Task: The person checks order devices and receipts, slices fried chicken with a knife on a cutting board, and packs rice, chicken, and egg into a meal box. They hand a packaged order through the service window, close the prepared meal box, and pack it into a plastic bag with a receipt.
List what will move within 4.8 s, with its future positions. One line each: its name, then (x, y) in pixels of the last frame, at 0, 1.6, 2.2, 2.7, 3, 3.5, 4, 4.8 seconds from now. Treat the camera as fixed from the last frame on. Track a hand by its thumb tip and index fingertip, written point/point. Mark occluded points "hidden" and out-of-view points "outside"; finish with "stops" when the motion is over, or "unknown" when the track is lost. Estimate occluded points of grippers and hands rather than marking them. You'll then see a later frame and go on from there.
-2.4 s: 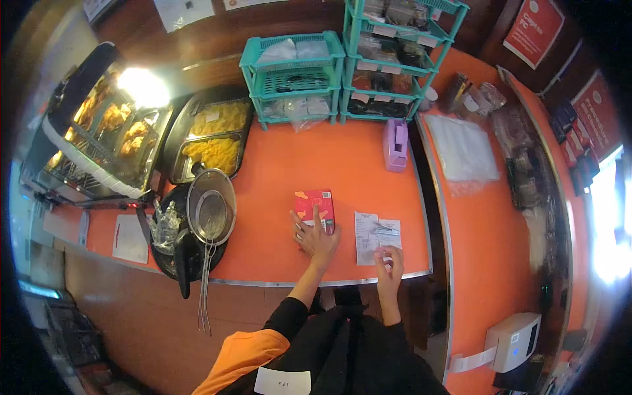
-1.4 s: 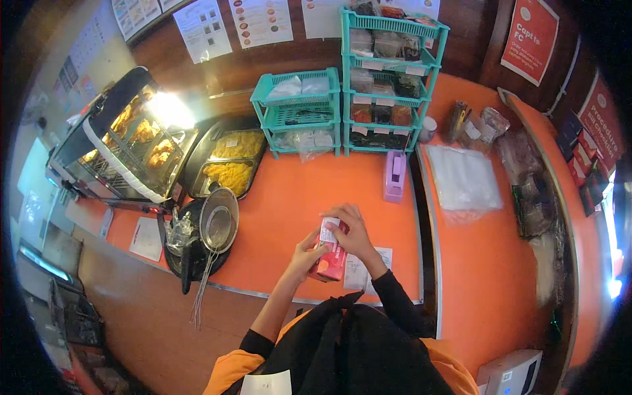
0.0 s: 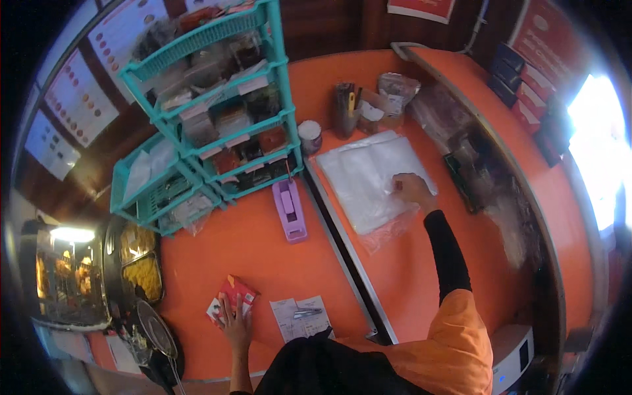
clear plastic bag: (375, 180) outside (257, 392) outside outside outside outside outside
left hand: (248, 315)/(238, 296) (177, 380)/(191, 368) (213, 353)/(211, 351) (264, 387)/(264, 382) (198, 357)/(191, 350) (196, 359)/(167, 345) (169, 381)/(157, 384) (248, 357)/(231, 361)
right hand: (395, 193)/(397, 189) (266, 353)/(266, 353) (294, 366)/(295, 365) (250, 394)/(251, 384) (282, 322)/(299, 322) (268, 333)/(263, 329) (351, 317)/(368, 326) (239, 331)/(246, 315)

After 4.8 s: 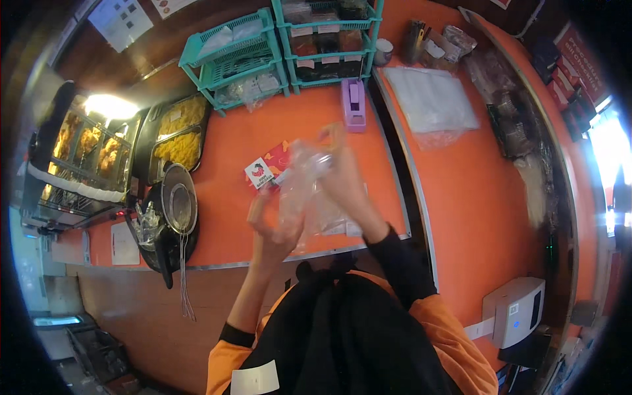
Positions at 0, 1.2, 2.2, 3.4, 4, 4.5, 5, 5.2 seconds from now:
red meal box: (272, 167) (272, 167) (272, 167) (272, 167) (237, 171) (268, 225) (243, 215) (245, 217)
clear plastic bag: (308, 193) (272, 183) (287, 212) (284, 226) (283, 227) (285, 223) (244, 217) (247, 214)
left hand: (294, 207)/(281, 196) (254, 212)/(247, 189) (273, 240)/(256, 222) (269, 246)/(252, 221) (268, 251)/(252, 229) (272, 254)/(247, 222) (197, 231)/(197, 206) (211, 195)/(232, 179)
right hand: (304, 158)/(319, 141) (299, 170)/(298, 154) (223, 45)/(223, 41) (286, 221)/(272, 219) (254, 187)/(216, 156) (279, 238)/(244, 227) (275, 189)/(288, 174) (250, 220)/(248, 203)

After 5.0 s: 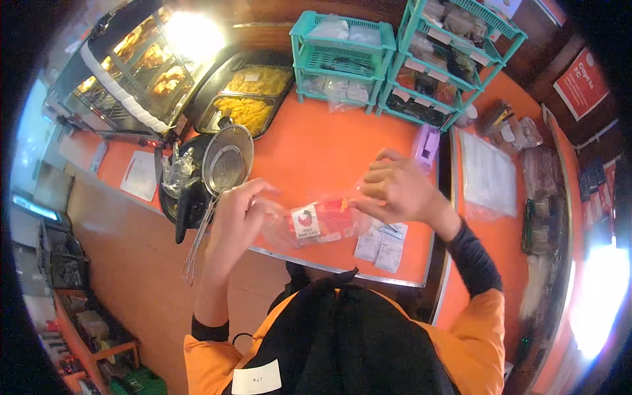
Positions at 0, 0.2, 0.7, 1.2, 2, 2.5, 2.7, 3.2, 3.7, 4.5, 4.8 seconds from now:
red meal box: (321, 221) (331, 227) (315, 227) (312, 227) (328, 210) (348, 208) (319, 213) (320, 209) (328, 207) stops
clear plastic bag: (316, 221) (328, 223) (305, 225) (294, 219) (302, 199) (323, 217) (302, 197) (306, 201) (324, 192) stops
left hand: (256, 213)/(265, 187) (301, 189)/(322, 182) (289, 258)/(290, 198) (308, 240)/(304, 220) (297, 173)/(312, 183) (324, 210)/(327, 199) (304, 209)/(303, 199) (307, 200)/(307, 197) (326, 198)/(327, 193) (317, 190)/(316, 185) (326, 194)/(324, 186)
right hand: (361, 211)/(376, 201) (328, 230)/(333, 213) (317, 236)/(316, 219) (309, 236)/(304, 220) (325, 226)/(337, 200) (338, 212)/(323, 219) (416, 152)/(411, 156) (467, 117)/(468, 115) (341, 201)/(342, 198) (324, 204)/(328, 198) (338, 193)/(338, 190)

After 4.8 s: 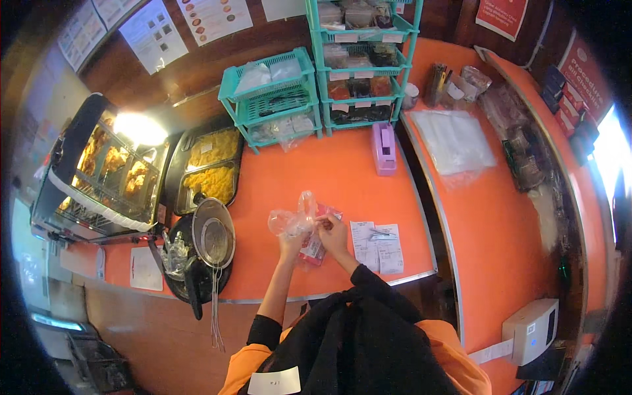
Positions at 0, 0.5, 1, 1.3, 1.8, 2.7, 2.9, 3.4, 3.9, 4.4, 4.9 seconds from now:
red meal box: (318, 235) (316, 244) (314, 252) (316, 253) (318, 247) stops
clear plastic bag: (304, 227) (303, 230) (305, 239) (306, 242) (313, 242) stops
small white printed label: hidden hidden hidden hidden hidden (460, 361) (466, 364) (472, 366) (471, 369) outside outside
strip of printer labels: (491, 352) (491, 352) (491, 352) (491, 352) (491, 352) (484, 361) (489, 360) (490, 363) (492, 363) (477, 348) (490, 351)
left hand: (309, 228)/(305, 222) (310, 229)/(303, 223) (304, 244)/(299, 233) (310, 244)/(308, 238) (254, 196)/(260, 189) (454, 365)/(459, 360) (458, 364)/(463, 359) (457, 364)/(466, 358) (450, 366)/(458, 356) (428, 360)/(435, 354) (460, 364)/(467, 363)
right hand: (319, 223)/(318, 220) (315, 231)/(315, 226) (326, 226)/(326, 217) (315, 248)/(314, 240) (379, 259)/(382, 253) (463, 368)/(473, 365) (467, 367)/(476, 365) (472, 370)/(482, 369) (468, 373)/(478, 371) outside/(464, 394) outside

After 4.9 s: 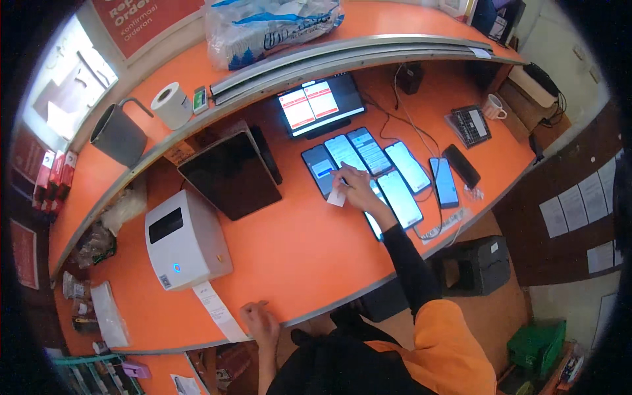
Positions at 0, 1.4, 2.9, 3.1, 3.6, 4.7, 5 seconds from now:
small white printed label: (337, 197) (395, 150) (419, 217) hidden hidden (157, 366) (162, 386)
left hand: (262, 314)/(260, 306) (270, 308)/(266, 302) (269, 306)/(265, 300) (272, 305)/(268, 300) (246, 337)/(241, 335) (197, 384)/(191, 390) outside
right hand: (338, 183)/(337, 181) (393, 138)/(394, 138) (418, 202)/(414, 188) (408, 197)/(403, 185) (222, 330)/(218, 329) (149, 361)/(150, 360) (158, 381)/(156, 380)

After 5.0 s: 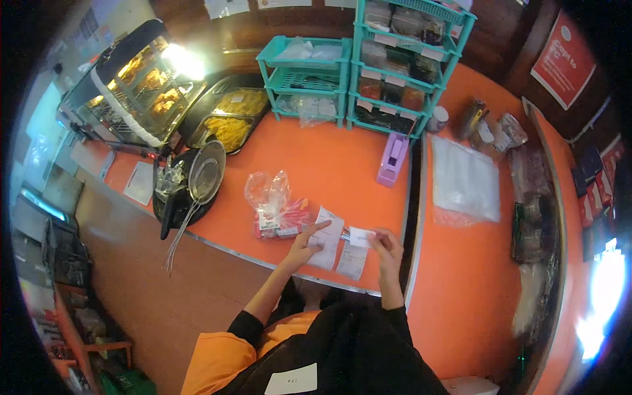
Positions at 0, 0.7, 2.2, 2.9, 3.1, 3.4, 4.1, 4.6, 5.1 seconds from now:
red meal box: (282, 219) (282, 219) (282, 219) (282, 219) (282, 219) (282, 219) (282, 219) (282, 222) (416, 267)
clear plastic bag: (275, 206) (275, 206) (275, 206) (275, 206) (275, 206) (275, 206) (268, 209) (273, 215) (418, 257)
white paper receipt: (325, 238) (296, 237) (282, 213) (286, 214) (288, 215) (289, 216) (292, 219) (295, 219) (480, 276)
small white printed label: (361, 237) (322, 208) (298, 202) (299, 204) (299, 204) (300, 204) (300, 205) (297, 203) (444, 242)
left hand: (320, 249)/(327, 224) (311, 257)/(307, 251) (284, 215)/(281, 206) (295, 219)/(287, 195) (295, 222)/(289, 200) (294, 222)/(288, 200) (298, 225)/(288, 197) (274, 221)/(276, 210) (407, 252)/(412, 239)
right hand: (371, 237)/(373, 233) (323, 211)/(333, 203) (297, 204)/(304, 196) (296, 204)/(302, 197) (297, 204)/(306, 195) (302, 200)/(310, 195) (312, 195)/(318, 200) (363, 258)/(360, 257) (414, 340)/(409, 337)

